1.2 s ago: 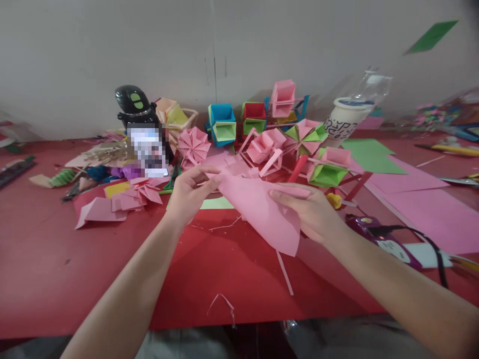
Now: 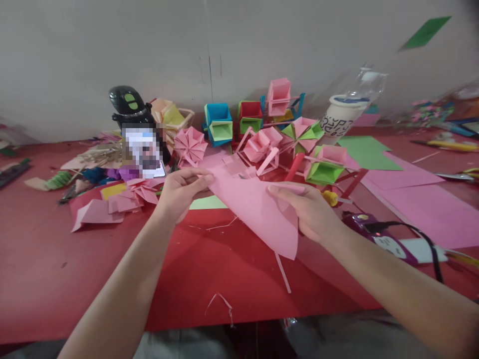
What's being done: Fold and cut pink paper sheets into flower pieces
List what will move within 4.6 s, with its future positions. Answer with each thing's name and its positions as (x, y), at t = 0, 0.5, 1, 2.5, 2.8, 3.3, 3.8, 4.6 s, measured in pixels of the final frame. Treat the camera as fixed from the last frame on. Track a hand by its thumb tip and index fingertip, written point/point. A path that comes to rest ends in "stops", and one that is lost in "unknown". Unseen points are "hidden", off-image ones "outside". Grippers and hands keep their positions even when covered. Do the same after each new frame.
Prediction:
left hand: (214, 177)/(211, 176) (212, 178)/(210, 174) (209, 175)/(207, 168) (220, 176)/(216, 185) (213, 170)/(214, 182) (202, 163)/(208, 177) (224, 177)/(220, 191) (234, 185)/(234, 187)

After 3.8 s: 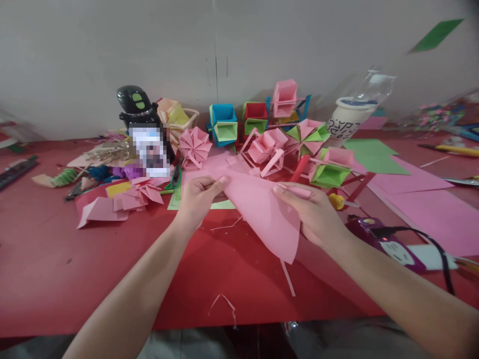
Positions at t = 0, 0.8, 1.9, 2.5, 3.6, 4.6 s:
pink paper sheet: (266, 210) (266, 208) (268, 205) (269, 202) (270, 195) (271, 187)
left hand: (230, 178)/(225, 192) (240, 186)/(240, 188) (253, 200)/(250, 197) (257, 201)/(252, 203) (265, 212)/(261, 211) (257, 209)/(256, 210)
right hand: (274, 187)/(273, 186) (275, 186)/(274, 185) (280, 183)/(279, 183) (283, 180)/(284, 179) (287, 174)/(288, 175) (290, 173)/(292, 173)

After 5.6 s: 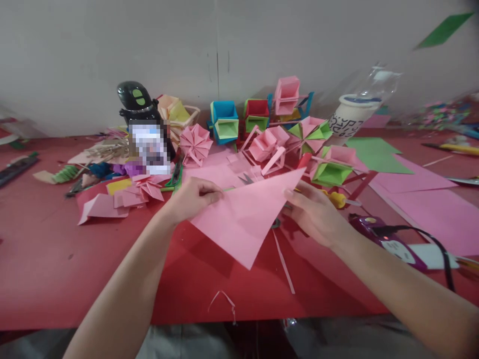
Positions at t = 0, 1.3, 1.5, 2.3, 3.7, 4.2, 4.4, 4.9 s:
pink paper sheet: (242, 216) (221, 228) (213, 226) (215, 222) (215, 228) (222, 223) (224, 215) (221, 219)
left hand: (222, 197)/(224, 200) (214, 197)/(216, 201) (207, 194)/(209, 198) (212, 200)/(218, 195) (211, 204)/(212, 207) (189, 199)/(187, 203) (190, 193)/(191, 194) (210, 190)/(207, 197)
right hand: (279, 191)/(275, 185) (254, 210)/(264, 220) (258, 210)/(268, 220) (263, 214)/(265, 220) (269, 216)/(268, 222) (279, 212)/(280, 218) (281, 213)/(281, 219) (283, 216)/(285, 222)

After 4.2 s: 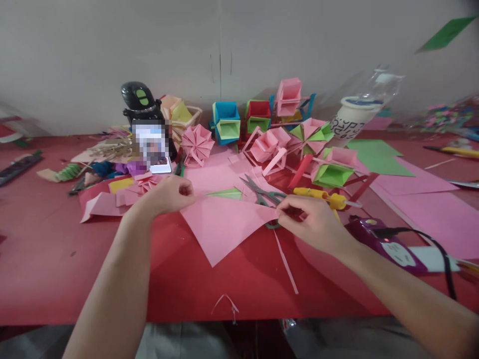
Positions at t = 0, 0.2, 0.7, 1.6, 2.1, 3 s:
pink paper sheet: (223, 222) (225, 215) (222, 219) (233, 234) (252, 244) (205, 208)
left hand: (190, 198)/(189, 202) (191, 193)/(193, 194) (211, 189)/(208, 197) (229, 200)/(227, 208) (239, 207)/(241, 214) (192, 179)/(195, 181)
right hand: (280, 213)/(281, 219) (282, 214)/(282, 220) (284, 217)/(285, 222) (268, 226)/(268, 233) (257, 221)/(254, 225) (270, 221)/(271, 228)

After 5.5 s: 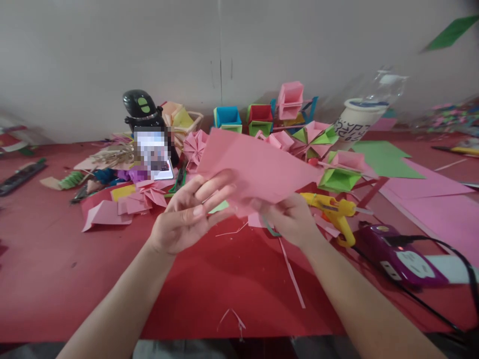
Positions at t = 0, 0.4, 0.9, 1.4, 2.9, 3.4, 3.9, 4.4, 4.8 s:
pink paper sheet: hidden (254, 190) (248, 196) (252, 221) (229, 226) (231, 229) (261, 246) (238, 171) (242, 192)
left hand: (208, 205)/(209, 182) (215, 186)/(206, 192) (219, 193)/(217, 195) (219, 202)/(220, 199) (225, 197)/(218, 187) (232, 199)/(225, 192) (233, 217)/(236, 184) (218, 188)/(211, 188) (238, 216)/(237, 203)

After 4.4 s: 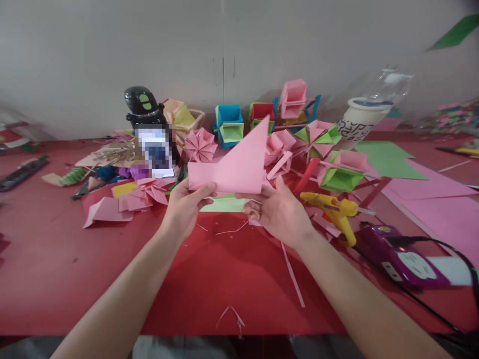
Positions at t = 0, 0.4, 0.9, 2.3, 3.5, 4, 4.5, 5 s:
pink paper sheet: (239, 170) (243, 190) (238, 214) (235, 210) (228, 209) (225, 210) (228, 210) (230, 211)
left hand: (219, 186)/(212, 186) (239, 215)/(238, 201) (237, 202)/(236, 195) (237, 205)/(237, 196) (235, 206)/(235, 203) (231, 210)/(233, 205) (235, 207)/(233, 202) (234, 205)/(233, 201)
right hand: (264, 181)/(247, 191) (259, 187)/(261, 191) (243, 200)/(247, 206) (249, 205)/(250, 206) (257, 202)/(256, 208) (254, 206)/(252, 206) (255, 204)/(254, 209) (257, 201)/(256, 209)

